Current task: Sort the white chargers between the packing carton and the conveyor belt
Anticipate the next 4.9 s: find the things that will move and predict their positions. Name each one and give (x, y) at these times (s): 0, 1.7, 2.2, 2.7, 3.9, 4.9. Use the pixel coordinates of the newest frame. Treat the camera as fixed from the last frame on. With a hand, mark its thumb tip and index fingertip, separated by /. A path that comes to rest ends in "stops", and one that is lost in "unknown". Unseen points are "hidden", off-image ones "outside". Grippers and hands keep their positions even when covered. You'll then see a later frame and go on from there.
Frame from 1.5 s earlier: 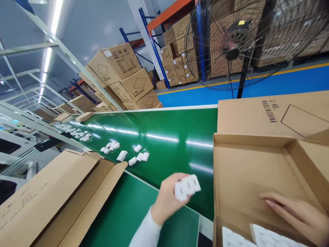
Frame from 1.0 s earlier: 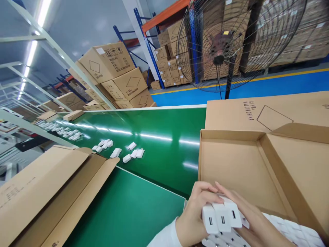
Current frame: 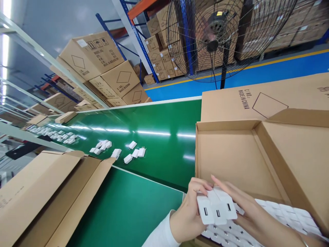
bunch of three white USB chargers: (216, 207) (212, 195) (209, 191) hidden hidden hidden
pair of white USB chargers: (132, 156) (132, 156) (132, 156) (139, 161) (153, 158) (198, 201)
pair of white USB chargers: (139, 150) (139, 150) (139, 150) (139, 150) (147, 150) (236, 208)
left hand: (217, 217)/(208, 197) (213, 190)/(206, 193) (153, 160)/(156, 155) (140, 165)/(140, 162) (159, 162)/(156, 155) (209, 213)/(203, 188)
right hand: (223, 205)/(210, 177) (215, 189)/(214, 196) unknown

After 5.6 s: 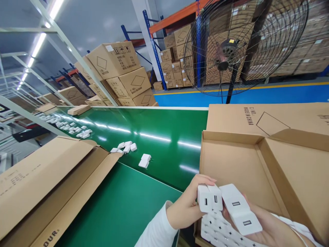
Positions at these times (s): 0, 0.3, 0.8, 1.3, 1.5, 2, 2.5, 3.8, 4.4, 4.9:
pair of white USB chargers: (210, 198) (210, 197) (258, 189) (262, 201) (259, 202) (259, 202) (259, 202) (259, 202) hidden hidden
pair of white USB chargers: (240, 209) (244, 211) (283, 195) (280, 205) (279, 206) (279, 206) (279, 206) (279, 206) hidden hidden
pair of white USB chargers: (145, 161) (145, 161) (145, 161) (145, 161) (145, 161) (159, 165) (161, 163) (249, 174) (244, 189) (236, 182)
left hand: (217, 211)/(215, 187) (218, 213)/(214, 186) (258, 195)/(255, 182) (275, 194)/(266, 200) (276, 197)/(269, 202) (158, 168)/(154, 164) (158, 163)/(159, 160) (233, 171)/(231, 168) (228, 175)/(242, 182) (237, 184)/(232, 175)
right hand: (241, 193)/(223, 200) (251, 196)/(230, 194) (284, 202)/(273, 187) (277, 201)/(272, 202) (281, 189)/(264, 182) (267, 185)/(256, 178) (272, 185)/(261, 178) (295, 169)/(290, 166) (288, 202)/(276, 190) (292, 228)/(280, 214)

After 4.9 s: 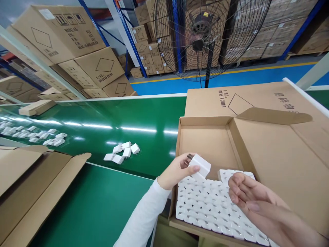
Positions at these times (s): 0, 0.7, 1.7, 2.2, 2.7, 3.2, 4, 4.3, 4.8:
pair of white USB chargers: (199, 167) (217, 174) (210, 175) (210, 175) (210, 175) hidden hidden hidden hidden
pair of white USB chargers: (122, 156) (122, 156) (122, 156) (122, 156) (122, 156) (137, 161) (146, 152) (151, 157) (127, 182)
pair of white USB chargers: (132, 148) (132, 148) (132, 148) (132, 148) (132, 148) (132, 148) (149, 141) (144, 149) (144, 163)
left hand: (203, 168)/(202, 158) (219, 169)/(219, 174) (214, 219)/(214, 222) (203, 218)/(208, 230) (198, 209)/(204, 217) (133, 168)/(138, 165) (156, 161)/(156, 149) (160, 162)/(155, 159) (148, 182)/(144, 171)
right hand: (244, 199)/(236, 188) (250, 206)/(239, 195) (223, 221)/(231, 223) (216, 216)/(225, 220) (208, 203)/(215, 211) (164, 153)/(166, 157) (158, 144)/(158, 139) (154, 151)/(154, 147) (164, 168)/(159, 160)

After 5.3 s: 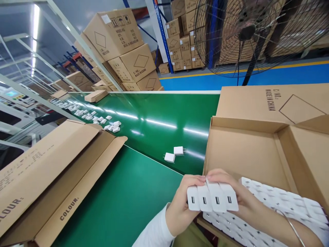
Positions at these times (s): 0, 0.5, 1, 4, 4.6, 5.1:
pair of white USB chargers: (199, 198) (225, 161) hidden hidden hidden hidden
pair of white USB chargers: (223, 196) (238, 157) (236, 179) hidden hidden hidden
left hand: (208, 205)/(204, 186) (213, 166)/(219, 155) unknown
right hand: (217, 199)/(209, 182) (236, 162)/(233, 160) (229, 177)/(239, 181) (217, 207)/(216, 201) (222, 208)/(226, 208) (228, 225)/(237, 226)

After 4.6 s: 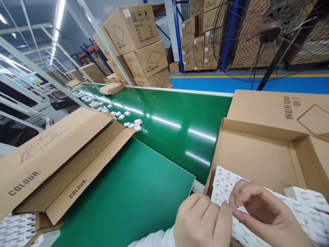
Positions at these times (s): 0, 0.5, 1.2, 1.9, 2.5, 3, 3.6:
left hand: (223, 206)/(228, 208) (230, 210)/(233, 222) (228, 210)/(235, 225) (221, 218)/(230, 235) (222, 216)/(230, 232) (219, 209)/(226, 228) (221, 209)/(228, 226)
right hand: (233, 207)/(239, 206) (239, 223)/(252, 225) (241, 221)/(250, 216) (239, 223)/(248, 217) (236, 217)/(250, 214) (231, 210)/(246, 207) (232, 210)/(247, 207)

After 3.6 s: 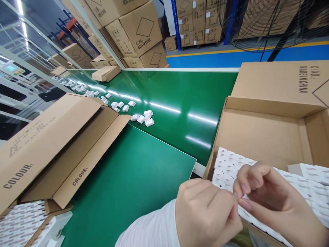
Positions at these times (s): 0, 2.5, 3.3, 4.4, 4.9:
small bunch of white USB chargers: (149, 121) (149, 121) (168, 128) (287, 152) outside
left hand: (226, 193)/(233, 209) (179, 151)/(182, 144) (165, 134)/(165, 127) (256, 163)/(260, 137) (310, 172)/(287, 167)
right hand: (237, 192)/(255, 190) (229, 182)/(231, 187) (226, 203)/(221, 197) (223, 210)/(212, 210) unknown

